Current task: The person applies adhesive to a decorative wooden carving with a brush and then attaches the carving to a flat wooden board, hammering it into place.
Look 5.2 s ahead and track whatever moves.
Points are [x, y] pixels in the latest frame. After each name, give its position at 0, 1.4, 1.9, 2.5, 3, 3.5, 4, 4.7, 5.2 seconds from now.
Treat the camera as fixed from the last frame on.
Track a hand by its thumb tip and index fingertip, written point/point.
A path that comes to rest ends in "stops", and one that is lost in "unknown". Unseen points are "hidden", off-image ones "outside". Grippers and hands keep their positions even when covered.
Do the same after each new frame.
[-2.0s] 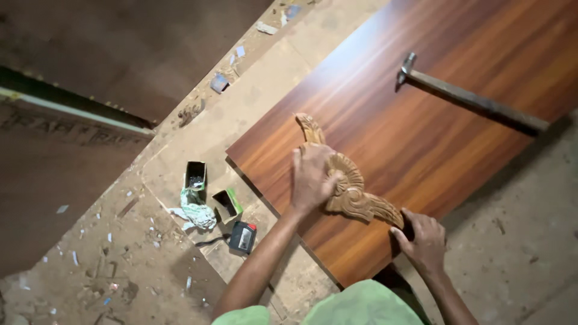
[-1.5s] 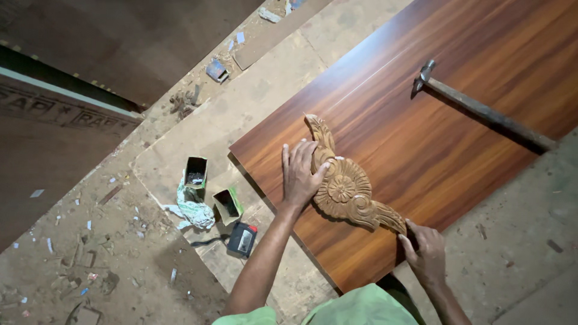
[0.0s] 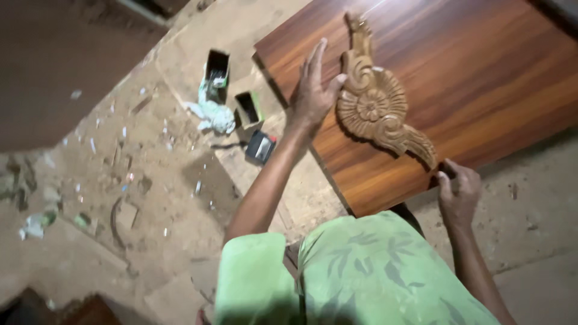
carved wooden ornament: [373, 103] [373, 103] [373, 103] [373, 103] [373, 103] [373, 103] [373, 103] [373, 103] [373, 85]
thin wooden strip: hidden [389, 181] [386, 179] [381, 179] [354, 159] [313, 20] [310, 21] stops
left hand: [341, 80]/[320, 49] [398, 183]/[400, 168] [357, 197]/[330, 189] [355, 201]/[330, 191] [325, 191]/[323, 179] [284, 46]/[282, 33] [282, 45]/[273, 27] [284, 52]/[254, 39] [280, 51]/[254, 34]
right hand: [443, 174]/[448, 164] [461, 165]/[462, 152] [445, 160]/[445, 142] [450, 162]/[445, 142] [465, 144]/[468, 122] [461, 122]/[468, 101] [458, 119]/[465, 100] [457, 111]/[462, 92] [379, 27]/outside

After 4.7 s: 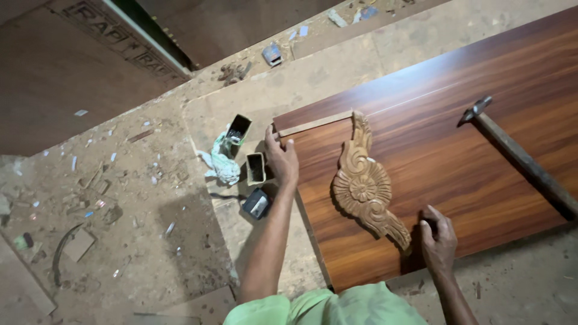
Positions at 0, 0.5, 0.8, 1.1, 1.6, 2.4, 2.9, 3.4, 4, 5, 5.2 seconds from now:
thin wooden strip: [314, 125] [314, 124] [312, 125] [312, 124] [319, 104] [452, 279] [410, 288] [412, 289] [410, 289] [461, 219] [442, 120]
left hand: [290, 141]/[268, 127] [288, 140]/[269, 124] [289, 141]/[270, 126] [290, 140]/[269, 126] [303, 123]/[299, 117] [387, 247]/[385, 232] [391, 241]/[395, 223] [394, 243]/[398, 224] [396, 243]/[398, 224] [361, 183]/[351, 161] [353, 161]/[338, 140]
right hand: [425, 221]/[430, 206] [369, 143]/[377, 121] [369, 145]/[378, 123] [372, 144]/[381, 122] [427, 194]/[438, 174] [456, 285]/[447, 272] [412, 285]/[405, 277] [413, 286]/[407, 276] [411, 285]/[405, 276] [464, 221]/[459, 211] [439, 118]/[434, 113]

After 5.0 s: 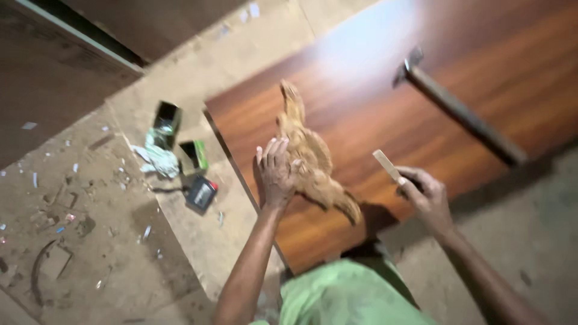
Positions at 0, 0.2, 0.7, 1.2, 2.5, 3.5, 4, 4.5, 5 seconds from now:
thin wooden strip: [400, 181] [367, 83] [285, 42] [277, 49] [336, 66] [370, 254] stops
left hand: [301, 159]/[287, 138] [290, 138]/[272, 118] [300, 146]/[273, 124] [301, 150]/[276, 132] [297, 147]/[272, 127] [291, 161]/[275, 140] [290, 160]/[275, 140] stops
right hand: [402, 181]/[398, 173] [364, 81]/[359, 77] [286, 48]/[293, 50] [278, 57]/[280, 70] [332, 67]/[330, 66] [370, 250]/[368, 246] stops

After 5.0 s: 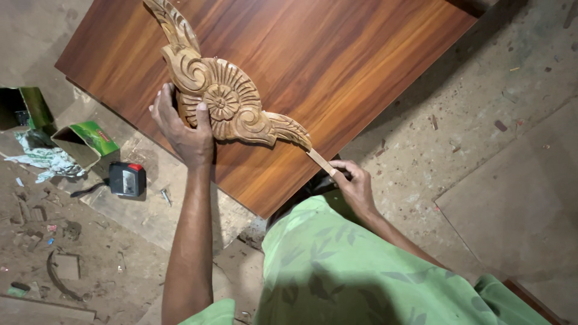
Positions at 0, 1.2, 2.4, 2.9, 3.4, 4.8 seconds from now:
thin wooden strip: [333, 172] outside outside outside outside [297, 1]
left hand: [204, 104]/[167, 86] [185, 95]/[139, 88] [194, 93]/[146, 93] [198, 97]/[151, 97] [197, 94]/[149, 95] [268, 132]/[255, 108]
right hand: [333, 172]/[330, 165] outside outside outside outside outside

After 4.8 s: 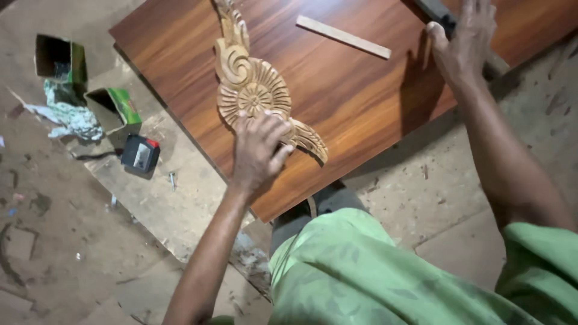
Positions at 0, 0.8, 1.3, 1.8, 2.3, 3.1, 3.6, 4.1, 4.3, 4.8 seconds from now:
thin wooden strip: [343, 37] [284, 181] [276, 188] [278, 185] [279, 185] [282, 181] [281, 181] stops
left hand: [288, 143]/[283, 119] [231, 205]/[225, 195] [246, 203]/[236, 196] [249, 200]/[235, 195] [251, 201]/[235, 196] [252, 200]/[238, 196] [251, 200]/[237, 195] [249, 200]/[234, 195] stops
right hand: [437, 31]/outside [314, 175]/[309, 175] [299, 191]/[286, 177] [300, 192]/[288, 177] [301, 190]/[289, 177] [334, 166]/[329, 145] [333, 168]/[328, 146] [330, 168]/[326, 147] [331, 169]/[326, 149] [325, 164]/[326, 149]

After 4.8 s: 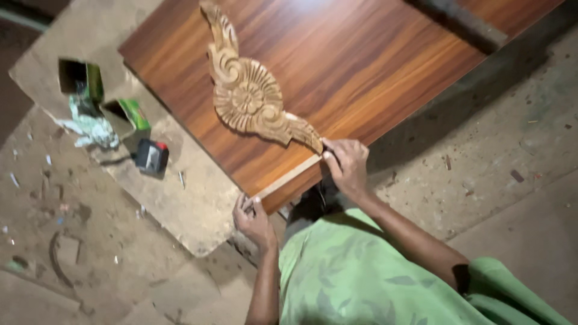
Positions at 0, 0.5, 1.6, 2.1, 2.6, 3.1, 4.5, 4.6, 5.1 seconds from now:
hammer with wooden handle: [456, 13] [456, 13] [456, 13] [456, 13] [456, 13] hidden [373, 177] [459, 195] [438, 220]
left hand: [256, 198]/[242, 194] [261, 197]/[246, 192] [258, 197]/[240, 192] [305, 146]/[310, 119] [304, 144]/[311, 122] [307, 140]/[313, 118] [308, 133]/[314, 112] stops
right hand: [326, 155]/[325, 140] [326, 143]/[328, 140] [324, 142]/[327, 139] [323, 144]/[324, 140] [362, 94]/[365, 92] unknown

